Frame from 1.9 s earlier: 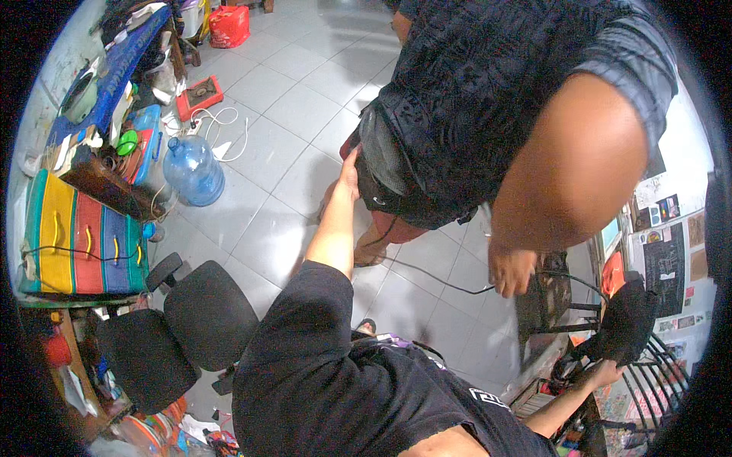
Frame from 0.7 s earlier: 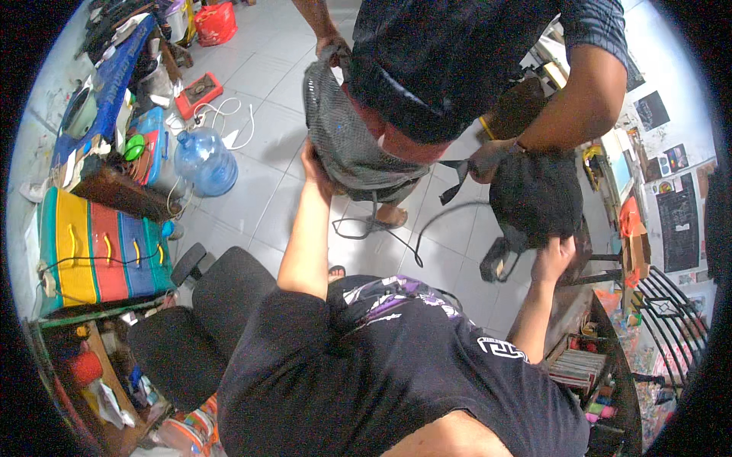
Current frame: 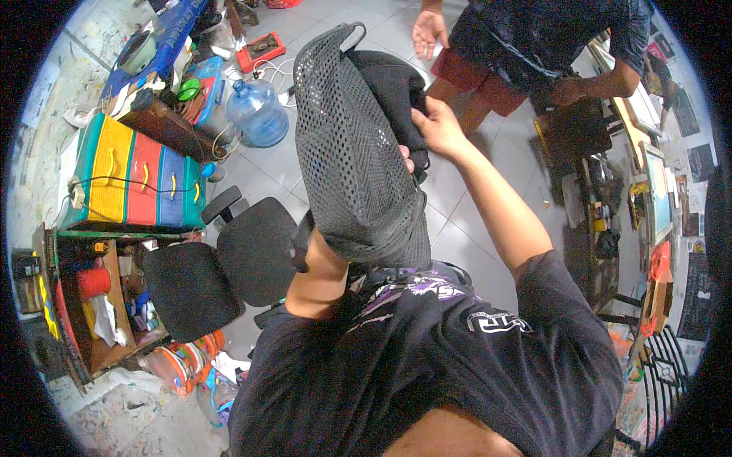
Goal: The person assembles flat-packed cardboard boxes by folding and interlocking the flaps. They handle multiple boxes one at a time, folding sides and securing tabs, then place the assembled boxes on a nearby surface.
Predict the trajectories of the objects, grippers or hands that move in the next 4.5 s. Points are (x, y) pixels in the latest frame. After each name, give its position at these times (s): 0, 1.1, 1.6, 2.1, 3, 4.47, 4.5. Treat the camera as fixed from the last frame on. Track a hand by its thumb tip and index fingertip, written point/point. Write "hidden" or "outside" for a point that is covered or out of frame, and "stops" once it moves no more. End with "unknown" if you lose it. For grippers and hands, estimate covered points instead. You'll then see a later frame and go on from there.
grey mesh bag: (355, 160) (395, 73) (408, 173) (381, 167) (333, 13) outside outside
black cap: (395, 97) (311, 108) hidden hidden hidden hidden hidden
left hand: (347, 146)/(385, 139) (348, 85)/(365, 70) (381, 150)/(404, 156) (362, 146)/(381, 155) (315, 8)/(329, 6) outside outside
right hand: (406, 110)/(401, 103) (487, 103)/(481, 96) (383, 129)/(380, 132) (366, 145)/(362, 148) (443, 111)/(441, 119) outside outside

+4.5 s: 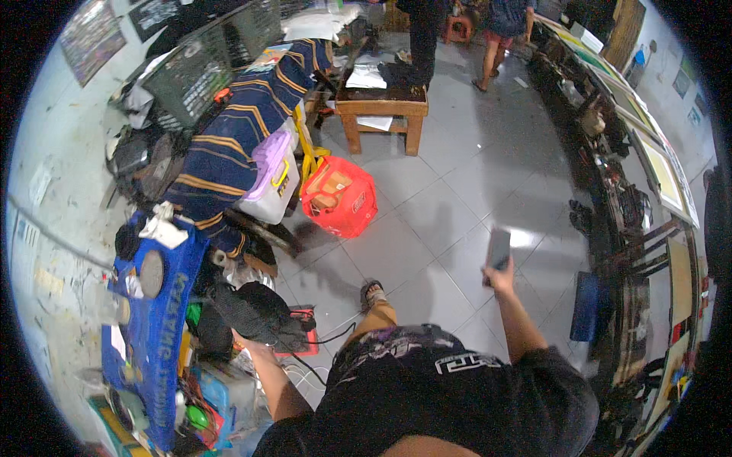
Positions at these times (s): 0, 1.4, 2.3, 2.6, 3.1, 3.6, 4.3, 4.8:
grey mesh bag: (254, 315) (264, 174) (298, 83) (309, 67) (321, 63) (326, 60) (325, 13) outside
black cap: hidden hidden hidden hidden hidden hidden (311, 29) outside
smartphone: (496, 255) (403, 37) (474, 148) hidden hidden hidden hidden hidden
left hand: (233, 322)/(244, 305) (249, 178)/(256, 169) (286, 83)/(290, 81) (299, 67)/(304, 66) (309, 67)/(313, 64) (317, 60)/(316, 62) (313, 20)/(313, 19) outside
right hand: (487, 272)/(502, 255) (401, 55)/(420, 32) (471, 141)/(476, 150) (465, 140)/(469, 148) (432, 100)/(433, 105) (431, 103)/(429, 106) (335, 9)/(323, 1) outside

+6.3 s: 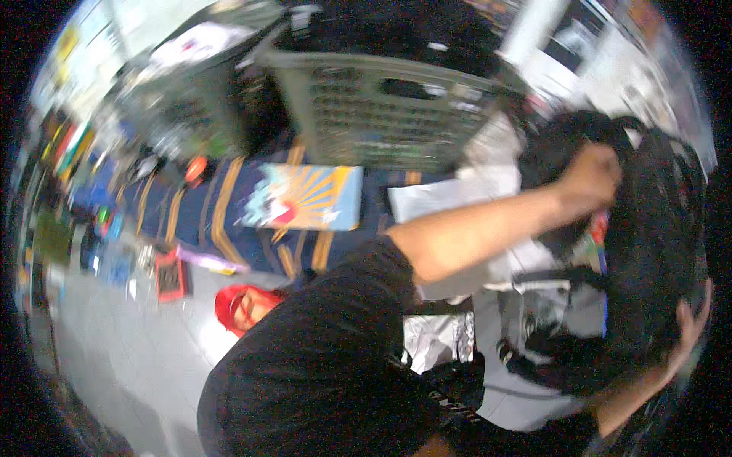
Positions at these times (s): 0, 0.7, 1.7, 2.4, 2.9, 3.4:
grey mesh bag: (654, 246) (153, 376) (92, 339) (60, 284) (53, 304) (48, 319)
black cap: (566, 171) (128, 353) (101, 296) (77, 245) (67, 264) (62, 280)
smartphone: hidden hidden hidden (137, 284) (122, 238) (125, 261)
left hand: (609, 183)/(609, 182) (135, 375)/(149, 336) (94, 333)/(104, 319) (64, 277)/(67, 262) (61, 295)/(58, 285) (59, 305)/(54, 300)
right hand: (677, 295)/(695, 259) (180, 419)/(146, 377) (158, 179)/(156, 167) (138, 289)/(140, 280) (117, 234)/(124, 238) (121, 254)/(124, 250)

